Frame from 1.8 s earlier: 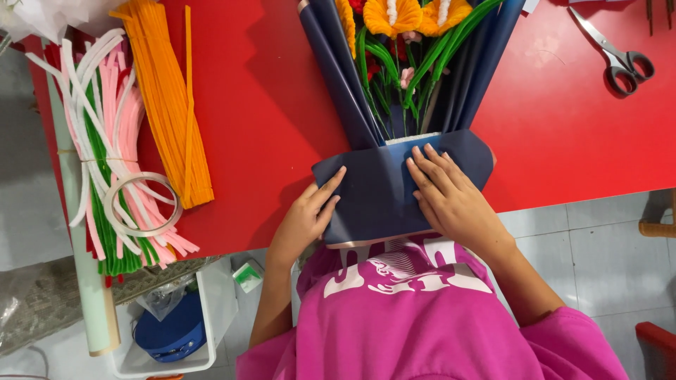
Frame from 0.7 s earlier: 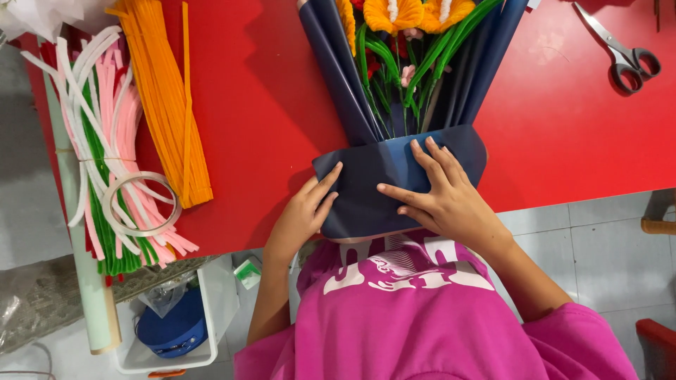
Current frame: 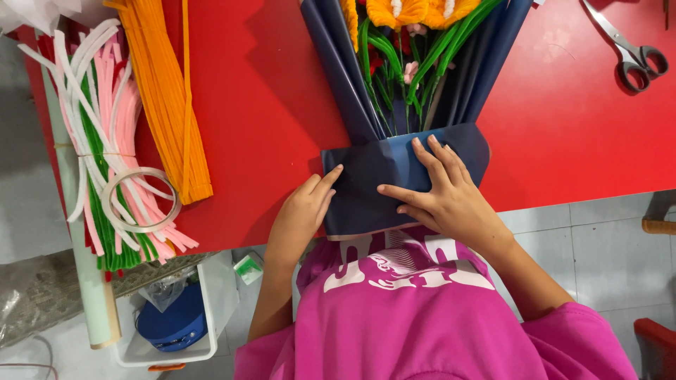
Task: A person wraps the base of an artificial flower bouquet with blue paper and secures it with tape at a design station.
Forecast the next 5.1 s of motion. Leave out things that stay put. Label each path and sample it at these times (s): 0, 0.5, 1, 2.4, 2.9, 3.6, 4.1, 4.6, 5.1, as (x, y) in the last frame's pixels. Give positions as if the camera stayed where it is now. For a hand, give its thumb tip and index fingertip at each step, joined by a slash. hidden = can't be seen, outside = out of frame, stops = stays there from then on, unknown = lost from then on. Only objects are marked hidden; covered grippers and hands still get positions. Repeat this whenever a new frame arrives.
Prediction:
dark blue wrapping paper sheet: (399, 180) (403, 177) (403, 178) (409, 176) (413, 182) (424, 181) (425, 184) (426, 189) (423, 193)
left hand: (333, 192)/(342, 166) (399, 210)/(396, 168) (396, 209)/(377, 165) (375, 213)/(370, 174) (380, 203)/(402, 175) (372, 205)/(410, 181) stops
right hand: (396, 210)/(381, 186) (397, 209)/(384, 186) (398, 213)/(384, 189) (397, 216)/(386, 187) (425, 192)/(415, 177) (494, 161)/(527, 112) (483, 164)/(481, 144) (490, 170)/(488, 150) (485, 177)/(484, 160)

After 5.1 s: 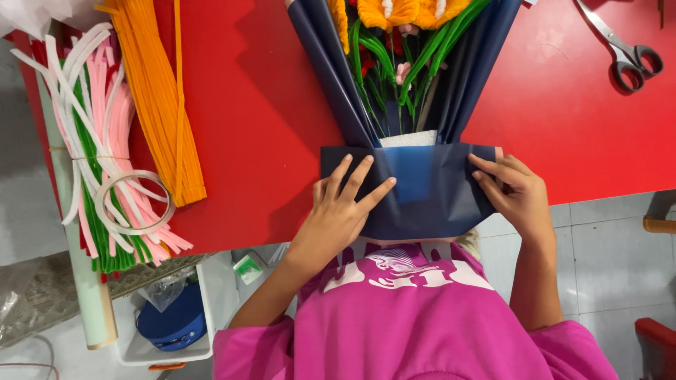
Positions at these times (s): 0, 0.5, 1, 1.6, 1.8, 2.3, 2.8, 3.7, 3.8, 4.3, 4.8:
dark blue wrapping paper sheet: (412, 192) (415, 187) (415, 182) (410, 185) (413, 189) (408, 187) (408, 189) (408, 190) (407, 189) (413, 174) (415, 165)
left hand: (363, 205)/(395, 181) (405, 191)/(396, 174) (368, 180)/(354, 130) (336, 177)/(363, 168) (335, 178)/(364, 174) (335, 178)/(362, 177) (339, 178)/(358, 176) (346, 164)/(354, 156) (344, 163)/(349, 152) (335, 156)/(337, 146) (327, 153)/(355, 135)
right hand: (475, 175)/(474, 159) (474, 171)/(471, 156) (470, 153)/(474, 144) (482, 162)/(469, 154) (484, 165)/(462, 161) (481, 163)/(453, 157) (479, 167)/(460, 160) (469, 167)/(458, 162) (470, 165)/(461, 160) (497, 147)/(480, 140) (501, 138)/(471, 130)

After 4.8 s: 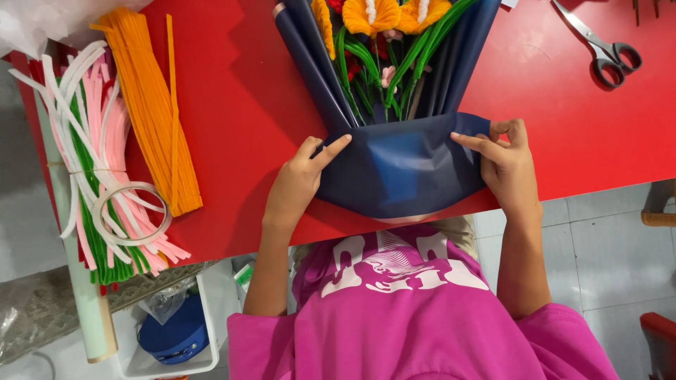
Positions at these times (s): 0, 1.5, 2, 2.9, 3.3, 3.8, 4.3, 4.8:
dark blue wrapping paper sheet: (406, 167) (408, 175) (411, 184) (404, 187) (401, 185) (399, 180) (398, 184) (385, 192)
left hand: (320, 158)/(346, 139) (388, 189)/(399, 157) (391, 203)/(398, 168) (389, 202)/(396, 166) (378, 198)/(370, 152) (367, 188)/(358, 142) (360, 185)/(347, 136) (341, 180)/(314, 132)
right hand: (488, 137)/(458, 130) (474, 174)/(471, 152) (494, 170)/(495, 142) (425, 187)/(438, 145) (424, 186)/(440, 146) (435, 173)/(447, 129) (446, 166)/(462, 109) (446, 155)/(451, 106)

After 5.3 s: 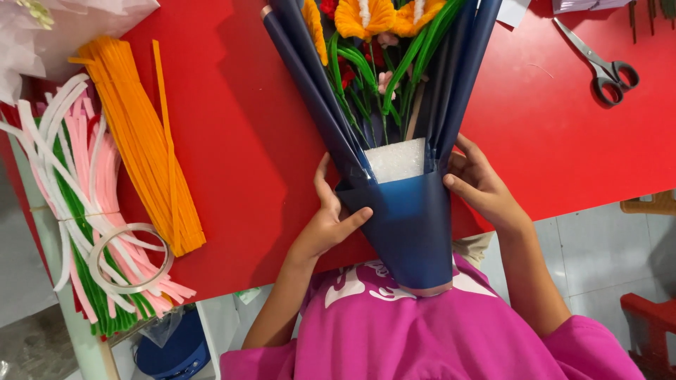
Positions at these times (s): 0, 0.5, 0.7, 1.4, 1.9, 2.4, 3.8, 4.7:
dark blue wrapping paper sheet: (406, 227) (409, 224) (409, 224) (417, 199) (417, 203) (413, 203) stops
left hand: (370, 210)/(323, 155) (365, 195)/(352, 161) (362, 188)/(370, 168) (370, 191)/(383, 172) (358, 170)/(386, 174) (357, 166)/(364, 151) (340, 164)/(346, 170) (342, 166)/(343, 171)
right hand: (445, 179)/(445, 128) (450, 175)/(450, 126) (455, 176)/(458, 127) (473, 129)/(471, 97) (469, 145)/(470, 117) (456, 150)/(457, 151) (464, 137)/(464, 142) (448, 146)/(439, 144)

